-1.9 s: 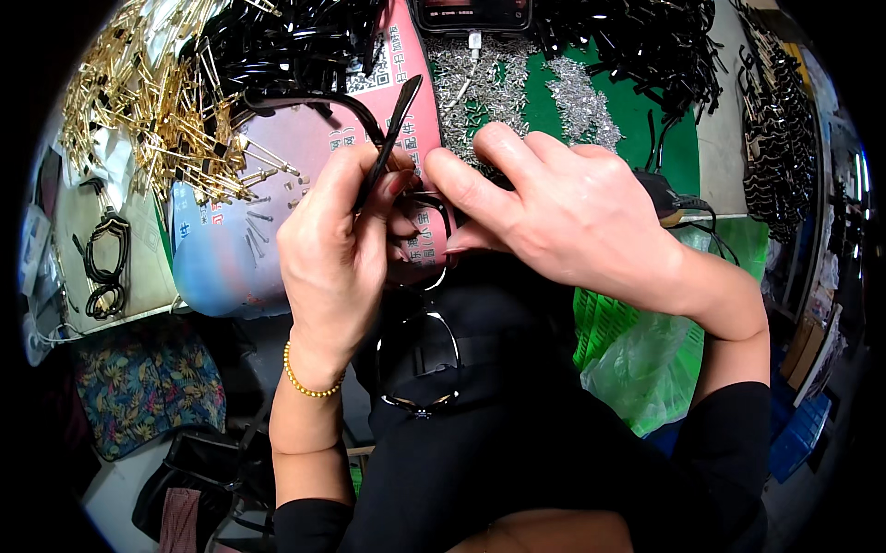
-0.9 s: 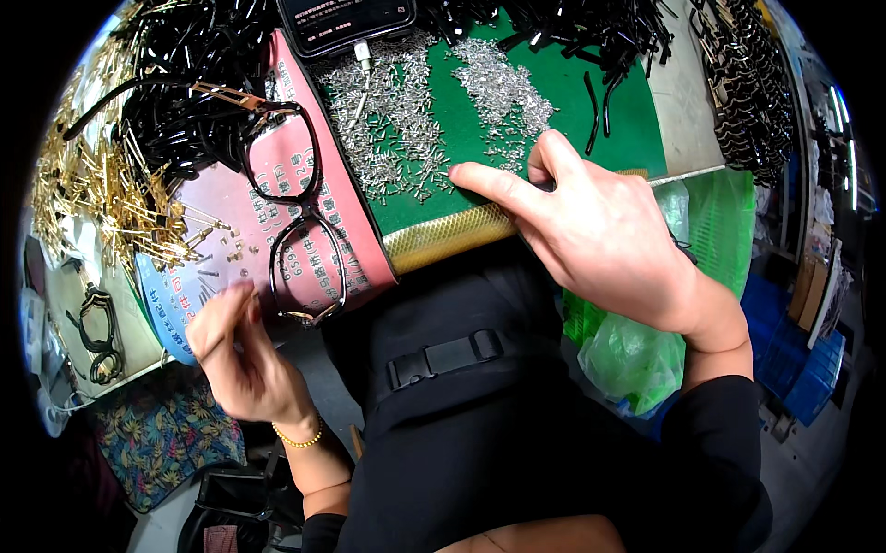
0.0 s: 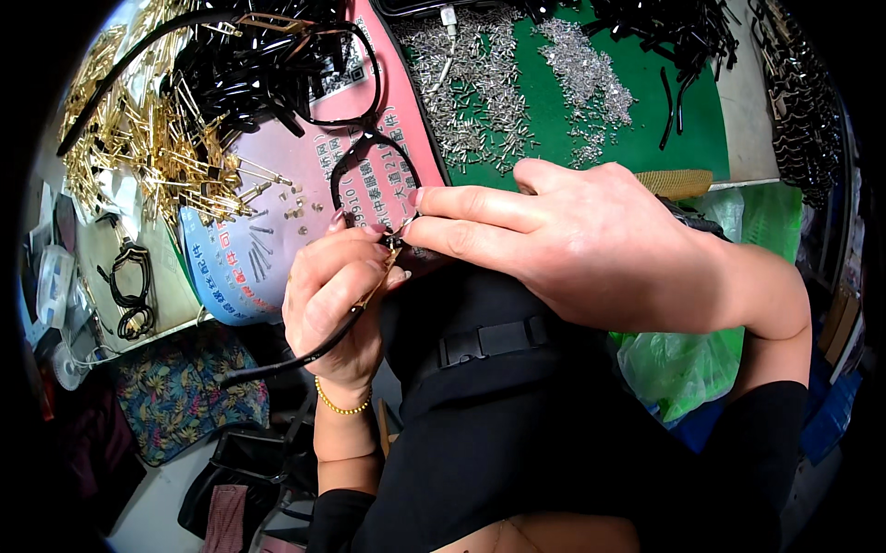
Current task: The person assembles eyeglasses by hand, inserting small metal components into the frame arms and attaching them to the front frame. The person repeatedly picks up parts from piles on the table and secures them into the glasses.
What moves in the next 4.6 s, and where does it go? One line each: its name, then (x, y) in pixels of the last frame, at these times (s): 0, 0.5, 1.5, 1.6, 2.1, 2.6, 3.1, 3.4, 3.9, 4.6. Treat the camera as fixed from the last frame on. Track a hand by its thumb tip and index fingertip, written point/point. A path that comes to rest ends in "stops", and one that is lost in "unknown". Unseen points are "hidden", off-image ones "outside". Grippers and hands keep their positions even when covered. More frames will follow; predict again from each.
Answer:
electric screwdriver: hidden hidden (560, 204) (572, 203) (586, 205) (710, 130) (726, 137) (699, 207) (678, 217) (633, 188)
black eyeglass front frame: (368, 131) (366, 124) (218, 413) (174, 390) (138, 274) hidden hidden hidden hidden hidden
black and gold temple arm: (173, 26) (173, 42) (126, 253) (137, 264) hidden hidden hidden hidden hidden hidden
black and gold temple arm: (330, 343) (347, 336) (139, 393) (134, 395) hidden hidden hidden hidden hidden hidden
black and gold temple arm: (670, 108) (670, 108) (670, 108) (670, 108) (670, 108) (670, 108) (695, 95) (688, 190) (657, 187) (519, 100)
left hand: (408, 266)/(376, 267) (390, 252)/(378, 245) (208, 385)/(209, 343) (150, 336)/(161, 305) (131, 267)/(96, 269) (181, 216)/(177, 203) (202, 240)/(204, 216) (551, 260)/(564, 228) (556, 263)/(566, 244) (521, 195)/(518, 139)
right hand: (527, 247)/(435, 228) (522, 242)/(433, 221) (544, 218)/(525, 190) (542, 214)/(526, 192) (542, 231)/(547, 219) (692, 127)/(702, 131) (684, 129)/(685, 117) (621, 210)/(620, 189) (618, 229)/(613, 210) (644, 193)/(608, 147)

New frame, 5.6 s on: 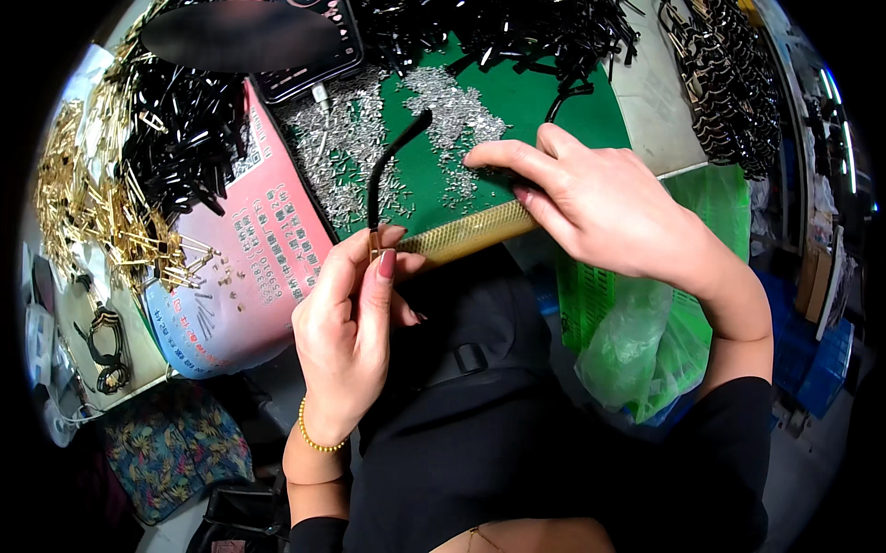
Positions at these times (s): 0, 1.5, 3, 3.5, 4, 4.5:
electric screwdriver: (526, 187) (257, 151) (526, 240) (538, 219) (531, 218) (498, 228)
black and gold temple arm: (375, 173) hidden (428, 375) (426, 277) (383, 364) (427, 327)
black and gold temple arm: hidden (210, 181) (408, 232) (351, 159) (305, 234) (381, 176)
left hand: (381, 259)/(389, 231) (156, 298)/(147, 288) (406, 298)/(404, 284) (403, 233)/(405, 226) (360, 284)/(363, 276) (382, 260)/(380, 235)
right hand: (536, 194)/(487, 157) (260, 183)/(258, 155) (504, 248)/(494, 203) (534, 221)/(485, 191) (527, 218)/(482, 188) (489, 240)/(431, 202)

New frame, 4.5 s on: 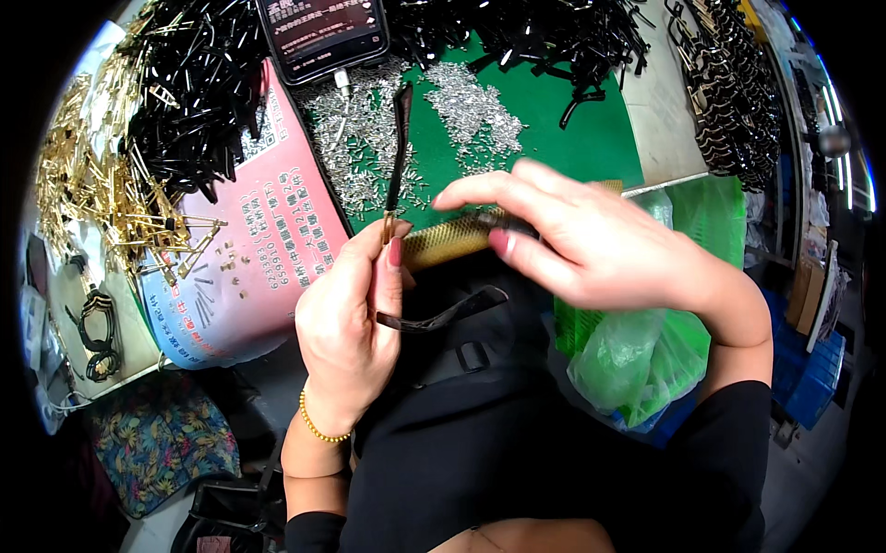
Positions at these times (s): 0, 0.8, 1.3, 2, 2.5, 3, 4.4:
electric screwdriver: (512, 224) (547, 292) (569, 311) outside (433, 293) hidden (421, 220)
black eyeglass front frame: hidden hidden hidden hidden (269, 243) (325, 258) (350, 334)
black and gold temple arm: (436, 321) (433, 318) (436, 327) (267, 308) (232, 395) (358, 278) (302, 183)
black and gold temple arm: (397, 166) (400, 159) (426, 169) (185, 211) (236, 179) (295, 151) (236, 189)
left hand: (393, 250)/(393, 226) (395, 245)/(392, 215) (394, 249)/(393, 216) (251, 247)/(254, 221) (207, 303)/(192, 261) (283, 219)/(287, 184) (305, 234)/(303, 224)
right hand: (502, 235)/(447, 194) (488, 263)/(427, 208) (494, 265)/(446, 211) outside (359, 344)/(352, 295) (500, 233)/(447, 199) (439, 249)/(345, 233)

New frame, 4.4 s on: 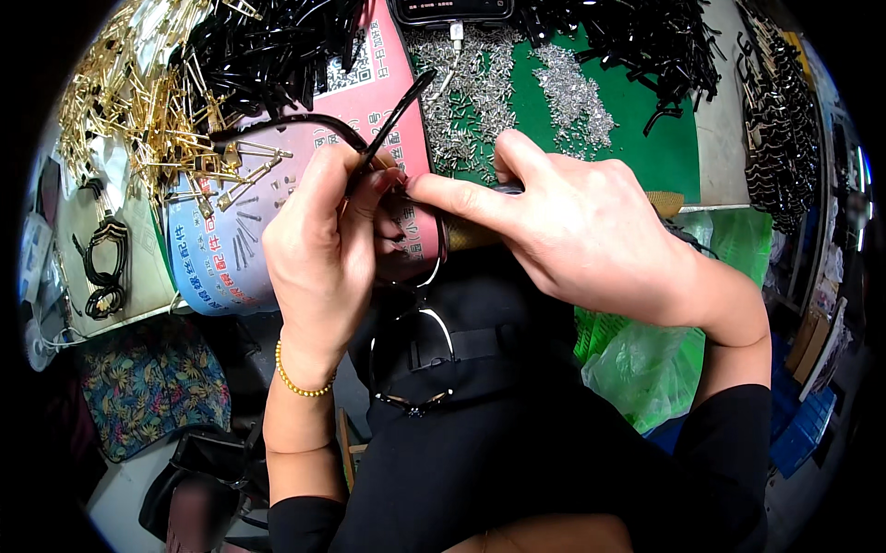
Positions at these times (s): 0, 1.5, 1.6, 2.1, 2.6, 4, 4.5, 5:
electric screwdriver: (509, 191) hidden hidden hidden hidden hidden hidden (698, 152)
black eyeglass front frame: (415, 297) (384, 174) (384, 174) (384, 174) (364, 125) (349, 135) hidden hidden
black and gold temple arm: (388, 127) (130, 143) (133, 175) (345, 466) (340, 286) (251, 350) hidden hidden
black and gold temple arm: (312, 119) (255, 18) (255, 18) (255, 18) outside (188, 21) hidden hidden
left hand: (379, 182)/(381, 170) (151, 215)/(209, 123) (177, 241)/(207, 175) (395, 321)/(404, 334) (368, 258)/(350, 254) (364, 247)/(352, 241) (132, 225)/(96, 234) unknown
right hand: (518, 224)/(429, 189) (577, 213)/(533, 176) (574, 211)/(532, 175) (554, 233)/(483, 190) (503, 253)/(412, 224) (625, 134)/(627, 107) (667, 126)/(666, 108) (664, 71)/(632, 69)

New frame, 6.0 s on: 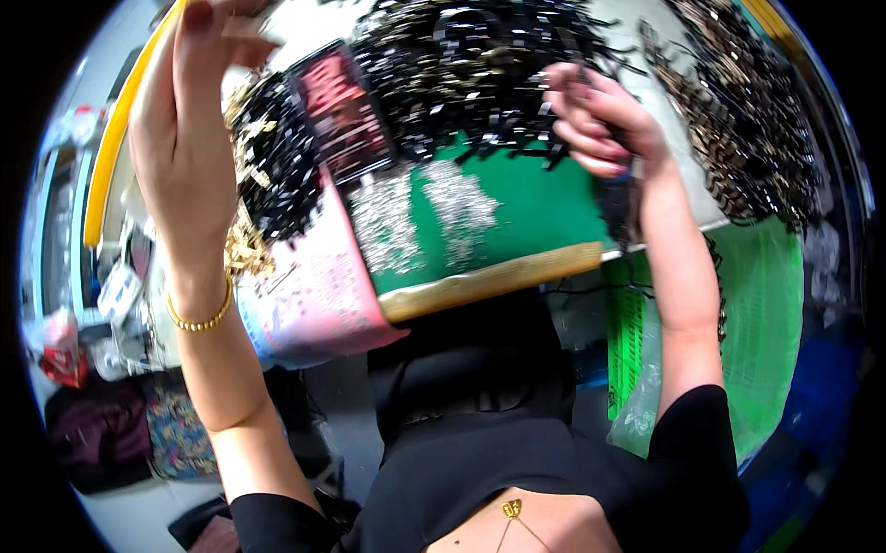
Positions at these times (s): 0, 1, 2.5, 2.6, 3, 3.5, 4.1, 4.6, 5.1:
electric screwdriver: (613, 187) (499, 299) hidden hidden hidden (492, 342) (498, 348) (445, 287) (395, 229)
black and gold temple arm: hidden hidden (392, 243) (397, 240) (386, 244) (413, 233) (431, 246) (208, 291) (285, 292)
left hand: (207, 28)/(252, 10) (279, 285)/(270, 281) (399, 313)/(401, 286) (406, 308)/(406, 279) (398, 303)/(406, 281) (401, 296)/(408, 277) (409, 302)/(402, 270) (243, 299)/(246, 286) (263, 289)/(262, 275)
right hand: (580, 91)/(537, 85) (461, 313)/(457, 302) (514, 282)/(479, 255) (514, 282)/(477, 254) (510, 277)/(471, 252) (439, 303)/(421, 274) (438, 307)/(436, 283) (301, 209)/(286, 195) (366, 248)/(370, 226)

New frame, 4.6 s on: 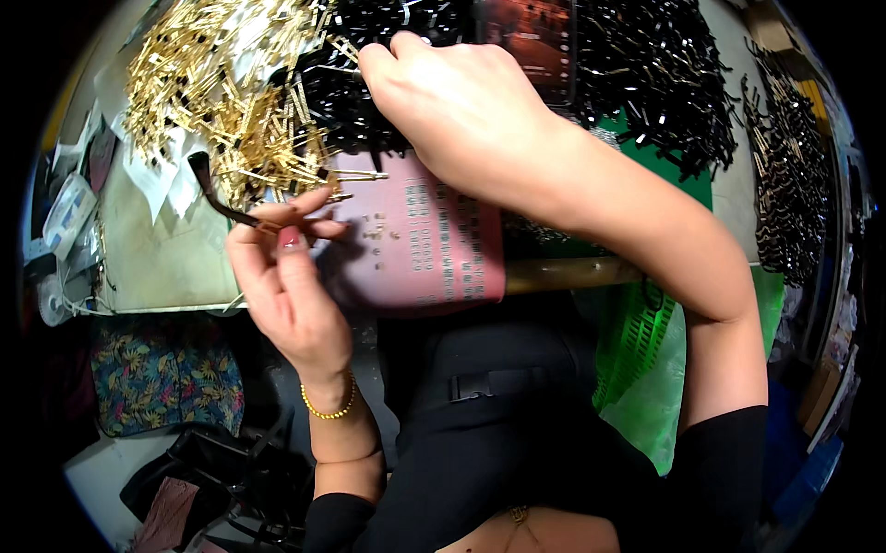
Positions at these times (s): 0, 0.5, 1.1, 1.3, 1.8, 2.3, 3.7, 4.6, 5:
electric screwdriver: (642, 279) (611, 198) (473, 113) (609, 246) (658, 282) hidden (677, 363) (688, 65) outside
black and gold temple arm: (226, 210) (337, 224) (271, 291) (371, 389) (497, 382) (462, 350) (554, 361) (313, 246) hidden
black and gold temple arm: hidden hidden (396, 164) (554, 182) (625, 241) (537, 190) (577, 215) hidden hidden
black plastic temple tip: hidden (529, 168) (413, 166) (381, 167) (381, 167) (381, 167) (381, 167) hidden hidden
left hand: (289, 230)/(296, 209) (301, 214)/(308, 194) (336, 197)/(351, 175) (452, 264)/(464, 244) (544, 290)/(547, 274) (544, 266)/(551, 254) (533, 264)/(551, 235) (425, 110)/(453, 96) outside
right hand: (424, 113)/(410, 85) (562, 205)/(560, 176) (428, 148)/(452, 136) (537, 199)/(541, 201) (610, 259)/(612, 252) (638, 274)/(618, 243) (605, 293)/(593, 248) outside outside

